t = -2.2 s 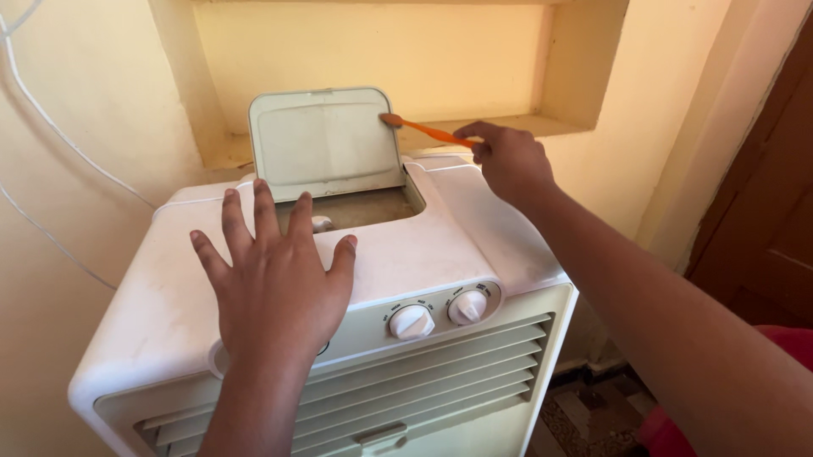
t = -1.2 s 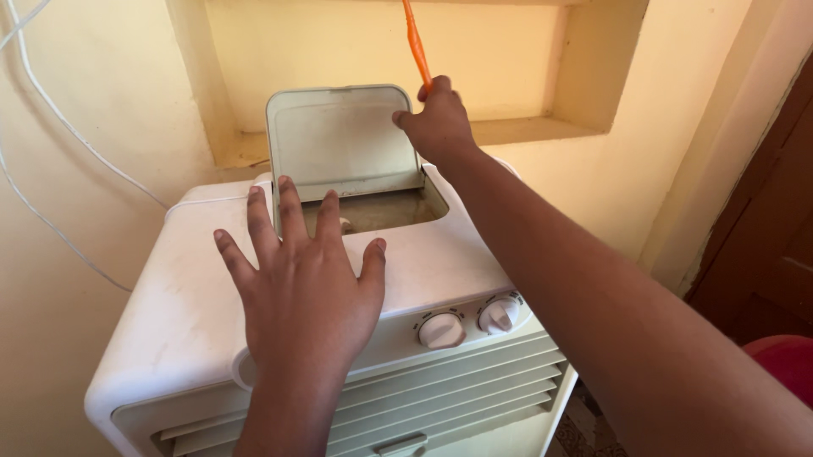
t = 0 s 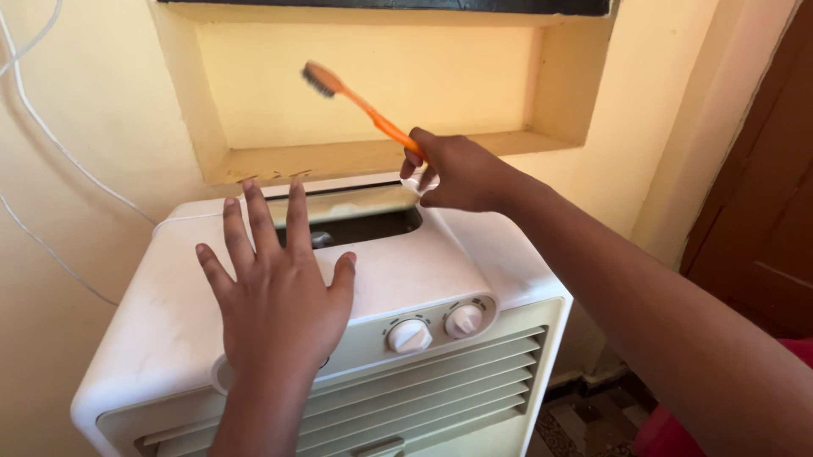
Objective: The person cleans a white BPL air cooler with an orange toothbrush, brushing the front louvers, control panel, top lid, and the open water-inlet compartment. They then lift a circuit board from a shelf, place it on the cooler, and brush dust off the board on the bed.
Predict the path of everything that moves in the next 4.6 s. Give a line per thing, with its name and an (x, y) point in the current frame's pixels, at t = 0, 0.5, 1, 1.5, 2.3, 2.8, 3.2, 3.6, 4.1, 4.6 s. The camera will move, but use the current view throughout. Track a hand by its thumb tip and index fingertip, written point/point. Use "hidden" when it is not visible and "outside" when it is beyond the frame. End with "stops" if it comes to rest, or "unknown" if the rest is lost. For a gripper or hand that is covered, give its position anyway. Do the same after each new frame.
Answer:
orange toothbrush: (379, 119) (370, 197) (361, 231) (357, 227) (348, 228) (327, 218) (386, 207) (367, 223) (349, 249) (394, 244)
beige water-inlet lid: (343, 201) (337, 218) stops
left hand: (348, 259)/(294, 177) (336, 253)/(287, 222) (337, 251)/(283, 214) (347, 251)/(296, 207) (324, 258)/(301, 206) (322, 257)/(297, 214) (320, 257)/(295, 213) (318, 257)/(297, 215) (316, 242)/(290, 204) (323, 241)/(292, 200)
right hand: (420, 195)/(420, 166) (393, 222)/(389, 198) (391, 229)/(389, 224) (376, 234)/(372, 228) (375, 241)/(363, 227) (349, 236)/(348, 234) (396, 217)/(399, 218) (382, 237)/(379, 222) (374, 264)/(363, 253) (408, 253)/(396, 235)

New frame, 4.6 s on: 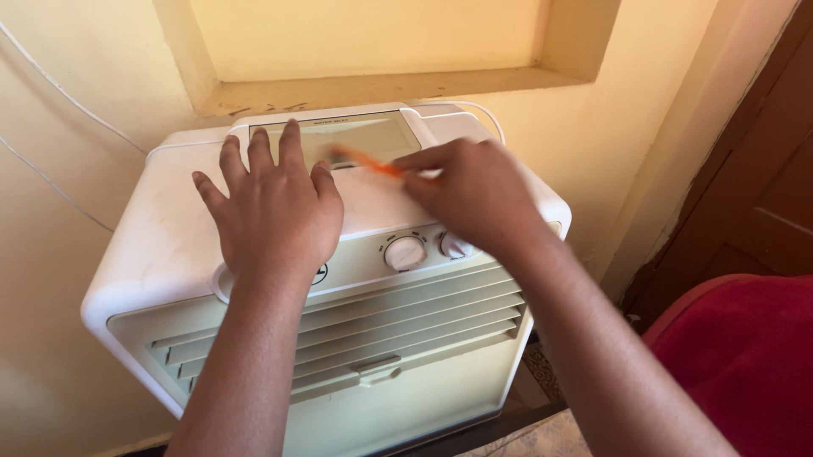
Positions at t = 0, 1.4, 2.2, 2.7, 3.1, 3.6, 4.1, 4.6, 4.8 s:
orange toothbrush: (391, 170) (370, 237) (438, 235) (454, 240) (519, 203) (444, 137) (476, 163) (433, 129) (452, 122)
left hand: (318, 168)/(286, 125) (328, 156)/(284, 126) (331, 156)/(289, 125) (333, 158)/(289, 129) (328, 161)/(286, 130) (326, 168)/(283, 136) (331, 172)/(286, 139) (327, 176)/(281, 141) (322, 173)/(276, 137)
right hand: (406, 178)/(394, 162) (397, 263)/(390, 233) (499, 270)/(485, 241) (495, 269)/(504, 247) (546, 224)/(541, 206) (457, 137)/(451, 142) (498, 165)/(495, 165) (445, 134)/(449, 139) (466, 132)/(463, 131)

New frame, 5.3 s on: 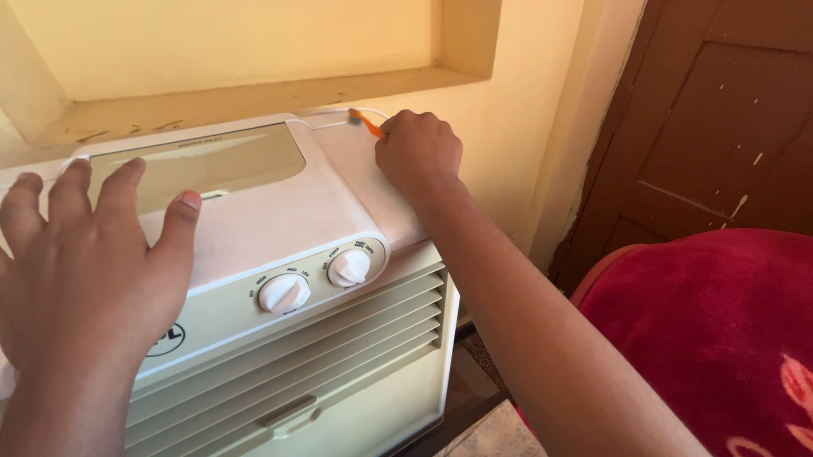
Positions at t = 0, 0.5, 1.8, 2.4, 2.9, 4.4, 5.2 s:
orange toothbrush: (377, 132) (375, 131) (370, 154) (398, 160) (394, 168) (393, 200) (414, 203)
left hand: (184, 204)/(128, 169) (185, 204)/(125, 170) (193, 199)/(133, 166) (186, 201)/(127, 168) (188, 201)/(129, 169) (198, 201)/(138, 168) (204, 199)/(144, 168)
right hand: (384, 140)/(380, 133) (380, 144)/(379, 138) (396, 166)/(387, 157) (412, 175)/(407, 160) (413, 185)/(406, 169) (426, 223)/(420, 207) (440, 228)/(438, 206)

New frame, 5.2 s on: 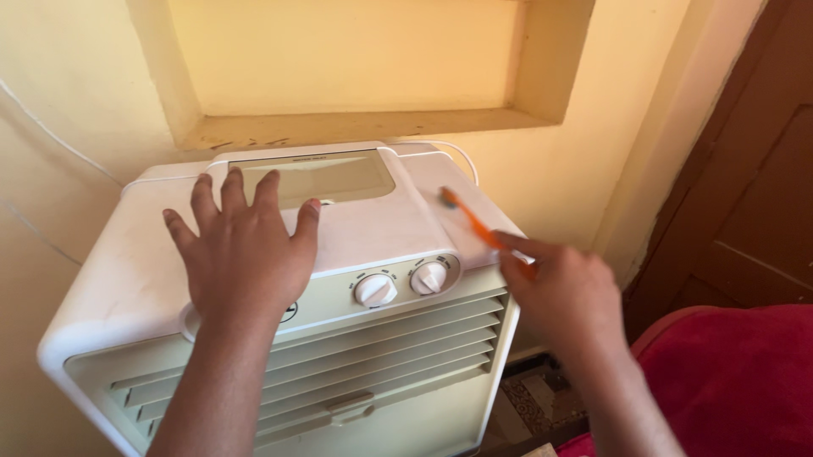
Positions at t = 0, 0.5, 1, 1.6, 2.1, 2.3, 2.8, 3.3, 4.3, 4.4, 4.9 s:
orange toothbrush: (484, 232) (497, 237) (503, 244) (541, 227) (548, 236) (550, 241) (521, 226) (507, 245) (493, 211) (490, 201) (522, 209)
left hand: (310, 207)/(267, 177) (312, 207)/(269, 177) (312, 207)/(269, 176) (311, 208)/(267, 177) (308, 207)/(265, 175) (308, 208)/(263, 177) (299, 214)/(257, 178) (266, 224)/(226, 182) (253, 225)/(210, 180) (255, 224)/(212, 179) (289, 217)/(246, 178)
right hand: (506, 258)/(506, 238) (525, 266)/(523, 246) (536, 277)/(533, 258) (544, 239)/(573, 243) (577, 266)/(572, 240) (575, 268)/(570, 244) (563, 249)/(552, 227) (529, 253)/(510, 246) (526, 223)/(504, 213) (527, 214)/(505, 207) (571, 222)/(546, 207)

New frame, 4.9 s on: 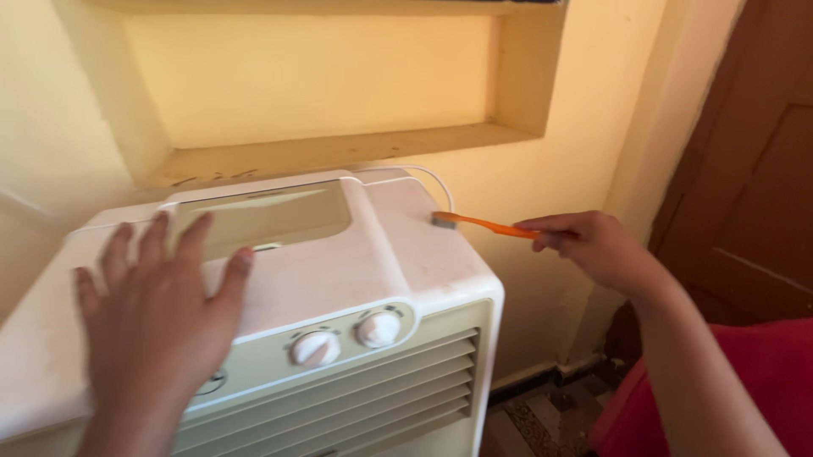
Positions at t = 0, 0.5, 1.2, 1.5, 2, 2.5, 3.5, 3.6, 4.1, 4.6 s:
orange toothbrush: (504, 230) (261, 232) (29, 299) (85, 328) (32, 351) (21, 360) (26, 370) outside (11, 360) (133, 230)
left hand: (243, 259)/(198, 219) (259, 230)/(238, 226) (37, 315)/(43, 268) (50, 364)/(74, 319) (20, 362)/(48, 323) (7, 386)/(54, 331) (1, 406)/(17, 360) outside outside/(15, 351) (114, 171)/(169, 165)
right hand: (556, 242)/(529, 226) (329, 247)/(299, 215) (293, 235)/(289, 211) (295, 232)/(288, 209) (285, 237)/(279, 206) (283, 240)/(278, 210) (286, 241)/(279, 217) (285, 241)/(278, 217) (285, 241)/(279, 219) (262, 237)/(249, 229)

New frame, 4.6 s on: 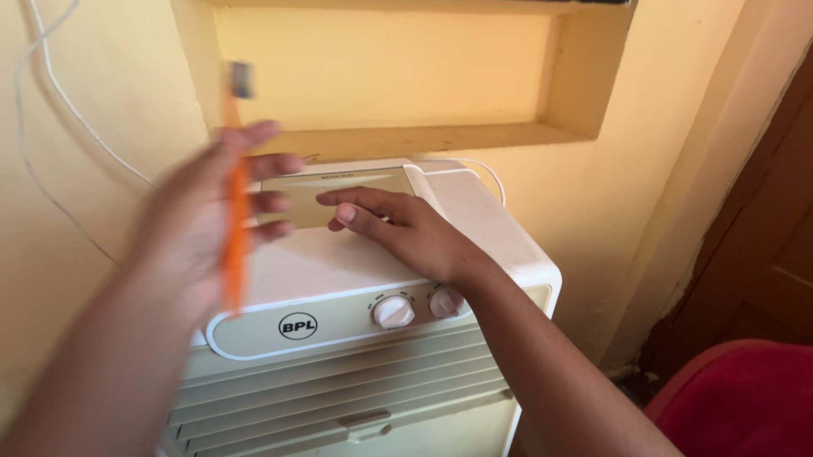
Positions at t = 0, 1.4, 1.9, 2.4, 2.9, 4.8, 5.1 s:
orange toothbrush: (236, 197) outside hidden hidden hidden hidden hidden
left hand: (229, 145)/(266, 143) outside (252, 226)/(243, 187) (325, 247)/(307, 218) (328, 261)/(309, 229) unknown
right hand: (344, 212)/(326, 205) (392, 207)/(390, 196) (359, 240)/(357, 216) (357, 233)/(352, 198) (494, 89)/(487, 39) outside outside

